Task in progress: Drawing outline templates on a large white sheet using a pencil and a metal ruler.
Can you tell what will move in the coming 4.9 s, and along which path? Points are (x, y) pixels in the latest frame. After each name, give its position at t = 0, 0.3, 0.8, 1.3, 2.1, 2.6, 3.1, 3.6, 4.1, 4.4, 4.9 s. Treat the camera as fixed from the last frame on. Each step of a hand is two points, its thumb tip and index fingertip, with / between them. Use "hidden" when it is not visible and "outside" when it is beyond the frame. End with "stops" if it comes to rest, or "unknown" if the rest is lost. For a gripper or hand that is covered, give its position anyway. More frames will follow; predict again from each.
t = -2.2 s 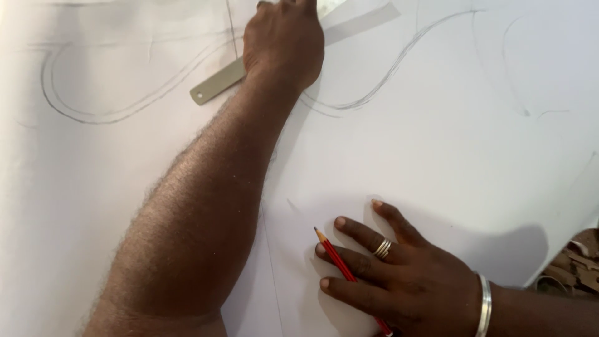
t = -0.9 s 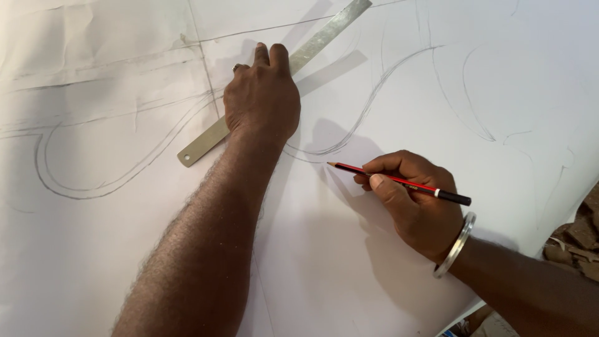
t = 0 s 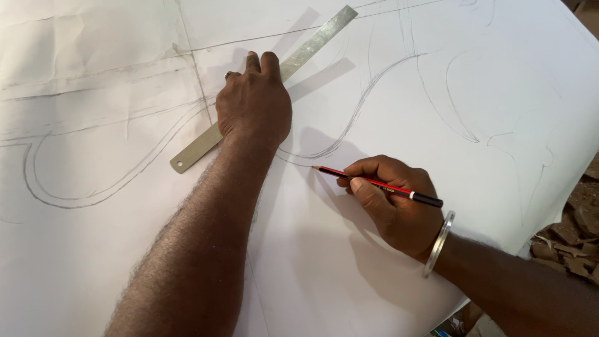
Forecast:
red and black pencil: (378, 185) (380, 185) (380, 184) (383, 183) (385, 183) (385, 181) (395, 172) (396, 173) (399, 168) (400, 167) (404, 161)
right hand: (360, 182)/(349, 177) (360, 183)/(349, 179) (363, 182)/(352, 178) (362, 180)/(352, 177) (366, 182)/(355, 179) (368, 177)/(358, 175) (375, 172)/(364, 169) (378, 171)/(366, 168) (382, 165)/(370, 161) (382, 164)/(370, 162) (387, 156)/(374, 154)

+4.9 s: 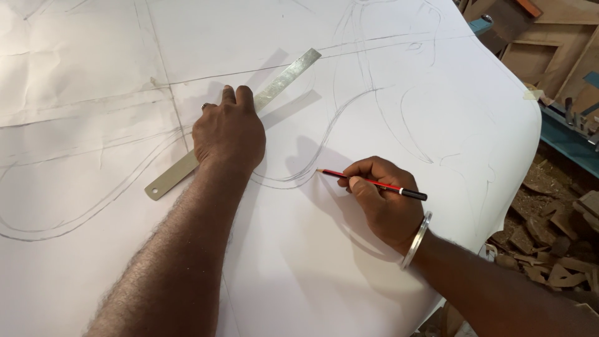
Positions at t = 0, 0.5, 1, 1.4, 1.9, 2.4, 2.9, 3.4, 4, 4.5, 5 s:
red and black pencil: (373, 183) (373, 179) (375, 166) (376, 169) (379, 166) (380, 159) (378, 158) (386, 140) (387, 135) (393, 123) (397, 115)
metal ruler: (238, 123) (236, 123) (234, 123) (234, 121) (235, 120) (231, 121) (228, 123) (227, 123) stops
left hand: (242, 124)/(236, 100) (242, 123)/(236, 100) (240, 123)/(233, 99) (238, 121)/(232, 98) (240, 118)/(233, 96) (239, 118)/(232, 95) (236, 117)/(229, 94) (233, 117)/(227, 96) (231, 117)/(225, 92) stops
right hand: (357, 179)/(346, 178) (358, 176)/(348, 175) (361, 166)/(350, 164) (362, 168)/(349, 167) (363, 170)/(351, 169) (367, 160)/(355, 158) (368, 156)/(355, 154) (375, 141)/(363, 139) (376, 134)/(364, 133) (382, 125)/(371, 124) (386, 117)/(375, 115)

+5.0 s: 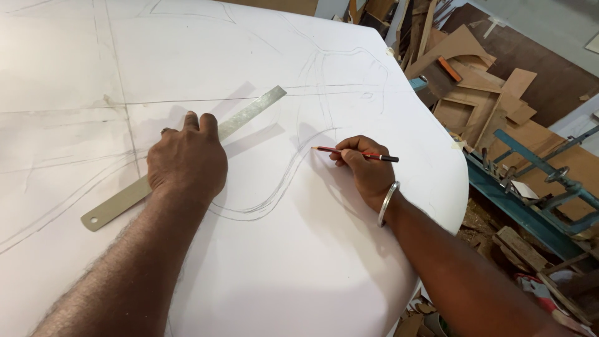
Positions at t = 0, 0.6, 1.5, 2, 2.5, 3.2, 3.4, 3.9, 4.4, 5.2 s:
red and black pencil: (355, 154) (357, 152) (359, 153) (361, 154) (361, 153) (368, 149) (368, 149) (381, 146) (376, 133) (382, 145)
left hand: (203, 148)/(199, 127) (204, 147)/(200, 126) (205, 146)/(201, 123) (205, 144)/(202, 122) (205, 145)/(202, 121) (203, 144)/(200, 123) (203, 146)/(200, 125) (203, 146)/(202, 125) (200, 148)/(198, 131) (209, 132)/(196, 138)
right hand: (346, 155)/(336, 154) (348, 153)/(339, 152) (348, 155)/(339, 154) (352, 152)/(343, 150) (355, 150)/(345, 148) (357, 147)/(350, 144) (360, 145)/(352, 143) (373, 142)/(365, 139) (367, 133)/(363, 130) (377, 151)/(369, 153)

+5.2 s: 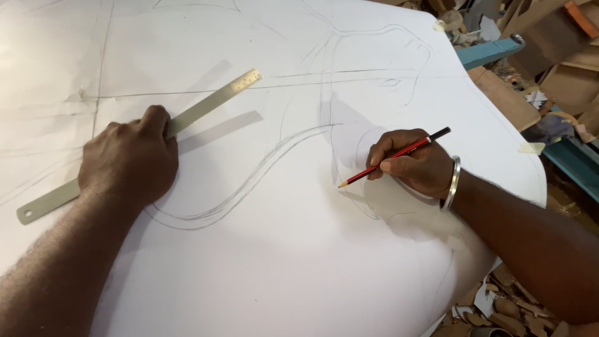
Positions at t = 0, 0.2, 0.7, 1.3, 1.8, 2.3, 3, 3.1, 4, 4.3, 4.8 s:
red and black pencil: (394, 158) (396, 159) (395, 162) (394, 158) (392, 156) (387, 152) (387, 147) (385, 146) (383, 135) stops
metal ruler: (147, 143) (146, 143) (140, 142) (139, 142) stops
right hand: (385, 166)/(377, 165) (386, 168)/(378, 169) (385, 171)/(377, 172) (384, 168)/(376, 168) (381, 164)/(373, 164) (377, 160)/(369, 159) (373, 153)/(365, 153) (373, 152)/(364, 150) (370, 139)/(362, 138) (370, 136)/(362, 135) (368, 135)/(361, 133)

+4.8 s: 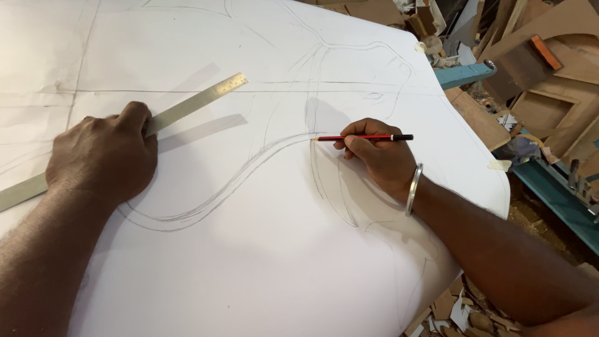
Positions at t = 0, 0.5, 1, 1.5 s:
red and black pencil: (363, 138) (363, 141) (363, 145) (366, 154)
right hand: (350, 141)/(343, 140) (350, 143)/(343, 143) (353, 150)/(344, 150) (357, 160)/(349, 159)

